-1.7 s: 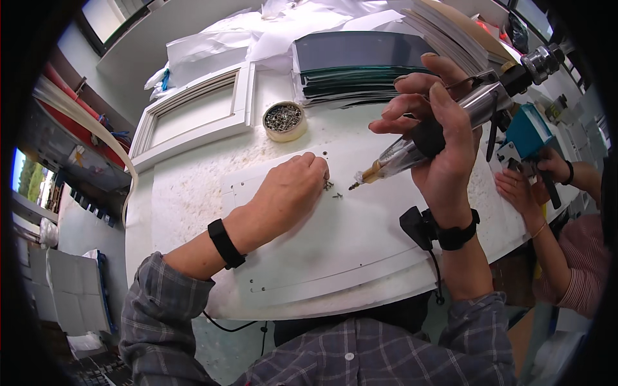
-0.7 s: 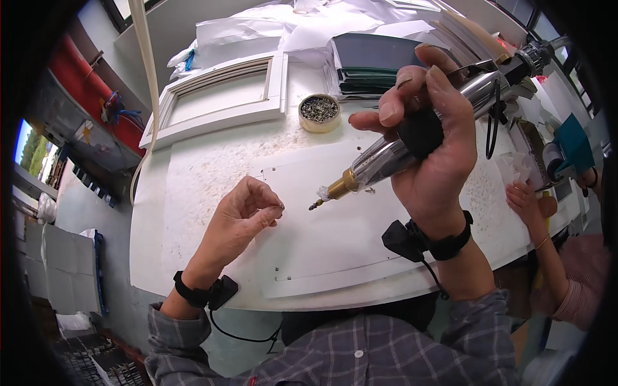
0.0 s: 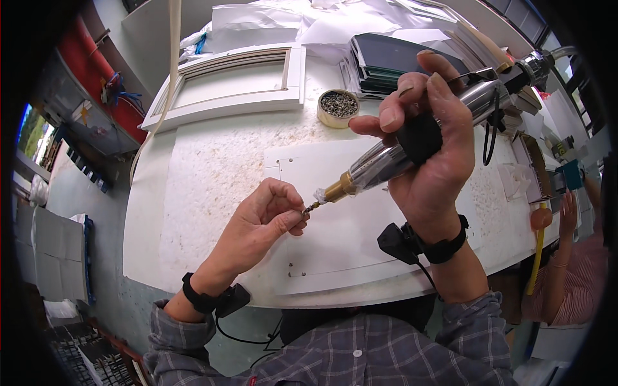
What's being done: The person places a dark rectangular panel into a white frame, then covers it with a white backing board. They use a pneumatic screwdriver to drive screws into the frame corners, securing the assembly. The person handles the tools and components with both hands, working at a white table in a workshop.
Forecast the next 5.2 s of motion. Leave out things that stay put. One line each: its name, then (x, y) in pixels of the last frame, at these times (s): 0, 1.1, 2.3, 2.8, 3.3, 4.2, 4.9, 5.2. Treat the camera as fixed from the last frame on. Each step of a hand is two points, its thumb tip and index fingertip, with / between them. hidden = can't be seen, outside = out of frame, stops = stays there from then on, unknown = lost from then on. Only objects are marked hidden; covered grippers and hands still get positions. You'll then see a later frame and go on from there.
silver pneumatic screwdriver: (437, 126) (285, 74) (409, 69) (527, 169) (521, 183) (516, 208) (513, 209) (510, 213)
small metal screw: (304, 211) (281, 168) hidden (278, 170) stops
small metal screw: hidden hidden hidden hidden (354, 181) (375, 242) (409, 255) (407, 256)
left hand: (298, 214)/(296, 203) (271, 174)/(280, 170) (292, 185)/(297, 166) (368, 184)/(368, 173) (363, 186)/(358, 181) (376, 237)/(379, 248) (390, 261)/(397, 255) (388, 261)/(395, 254)
right hand: (444, 85)/(410, 52) (238, 77)/(236, 72) (373, 4)/(350, 5) (532, 146)/(520, 109) (529, 161)/(517, 125) (536, 185)/(527, 144) (482, 203)/(469, 160) (472, 211)/(459, 165)

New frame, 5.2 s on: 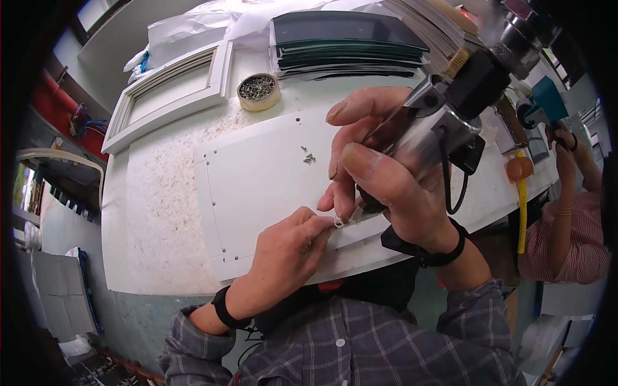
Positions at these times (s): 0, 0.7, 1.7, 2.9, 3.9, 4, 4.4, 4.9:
silver pneumatic screwdriver: (423, 147) (403, 161) (464, 96) (399, 62) (322, 27) (320, 26) (298, 31) (295, 40)
small metal screw: hidden hidden hidden (298, 172) (300, 129) (300, 129) (296, 120) (297, 126)
left hand: (323, 234)/(329, 225) (316, 259)/(320, 226) (283, 159)/(289, 151) (285, 154)/(283, 147) (286, 129)/(291, 118) (286, 128)/(293, 118) (279, 151)/(290, 126) (275, 154)/(291, 126)
right hand: (347, 152)/(330, 105) (318, 181)/(333, 172) (437, 74)/(410, 52) (405, 28)/(381, 8) (283, 23)/(282, 21) (281, 23)/(281, 23) (258, 35)/(260, 39) (253, 54)/(264, 56)

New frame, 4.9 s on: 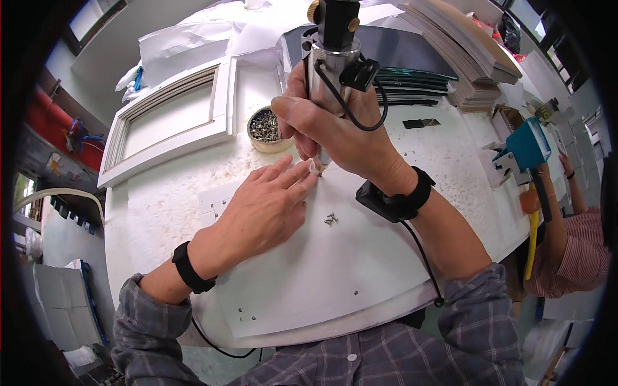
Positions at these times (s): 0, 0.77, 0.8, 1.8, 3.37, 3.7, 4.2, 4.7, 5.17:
silver pneumatic screwdriver: (330, 87) (545, 180) (546, 182) (551, 212) (548, 218) (550, 213) (537, 208) (527, 211) (558, 206)
small metal screw: hidden hidden hidden (404, 256) (408, 257) (448, 250) (450, 239) (447, 241) (445, 242)
left hand: (295, 205)/(311, 173) (315, 221)/(321, 214) (314, 221)/(321, 214) (411, 261)/(409, 252) (420, 260)/(418, 251) (429, 256)/(437, 241) (429, 247)/(441, 233) (425, 249)/(443, 227) (369, 229)/(378, 211)
right hand: (275, 108)/(286, 105) (549, 156)/(534, 122) (549, 159)/(535, 127) (561, 188)/(553, 163) (556, 196)/(550, 174) (546, 192)/(536, 168) (517, 200)/(508, 194) (497, 213)/(503, 206) (547, 195)/(532, 164)

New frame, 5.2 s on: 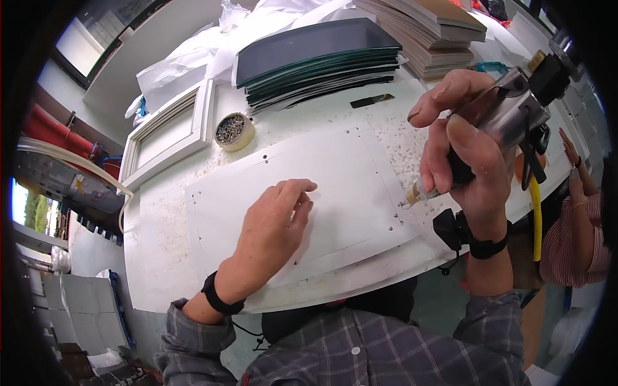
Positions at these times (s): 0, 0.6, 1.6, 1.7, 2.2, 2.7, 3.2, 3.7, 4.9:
silver pneumatic screwdriver: (488, 130) (469, 122) (459, 114) (459, 114) (457, 111) (422, 86) (406, 91) (443, 94) (440, 104)
small metal screw: hidden hidden (341, 213) (343, 214) (351, 210) (373, 170) stops
left hand: (302, 206)/(307, 189) (270, 200)/(267, 193) (338, 210)/(335, 198) (339, 210)/(337, 196) (348, 208)/(347, 196) (356, 178)/(364, 167) (354, 178)/(363, 163) (279, 177)/(282, 166) (272, 203)/(270, 196)
right hand: (446, 115)/(425, 90) (440, 100)/(420, 75) (460, 80)/(437, 60) unknown

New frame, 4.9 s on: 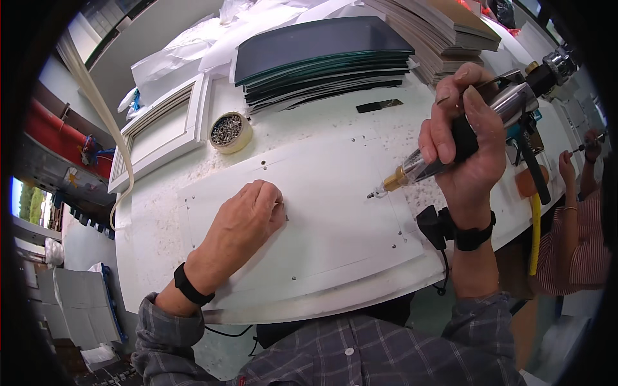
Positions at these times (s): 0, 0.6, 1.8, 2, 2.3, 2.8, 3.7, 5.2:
silver pneumatic screwdriver: (473, 128) (480, 126) (473, 112) (434, 69) (405, 56) (400, 59) (415, 56) (188, 217)
small metal screw: hidden (342, 206) (349, 192) (360, 152) (371, 141) (370, 142) (371, 146) hidden
left hand: (276, 209)/(274, 202) (336, 205)/(331, 195) (344, 194)/(341, 181) (350, 160)/(352, 147) (353, 150)/(361, 137) (352, 151)/(360, 139) (304, 177)/(308, 165) (162, 289)/(125, 269)
right hand: (476, 92)/(454, 68) (495, 88)/(469, 63) (479, 70)/(452, 49) (415, 30)/(398, 31) (363, 41)/(366, 52) (362, 47)/(367, 56) (373, 32)/(365, 35) (177, 233)/(159, 223)

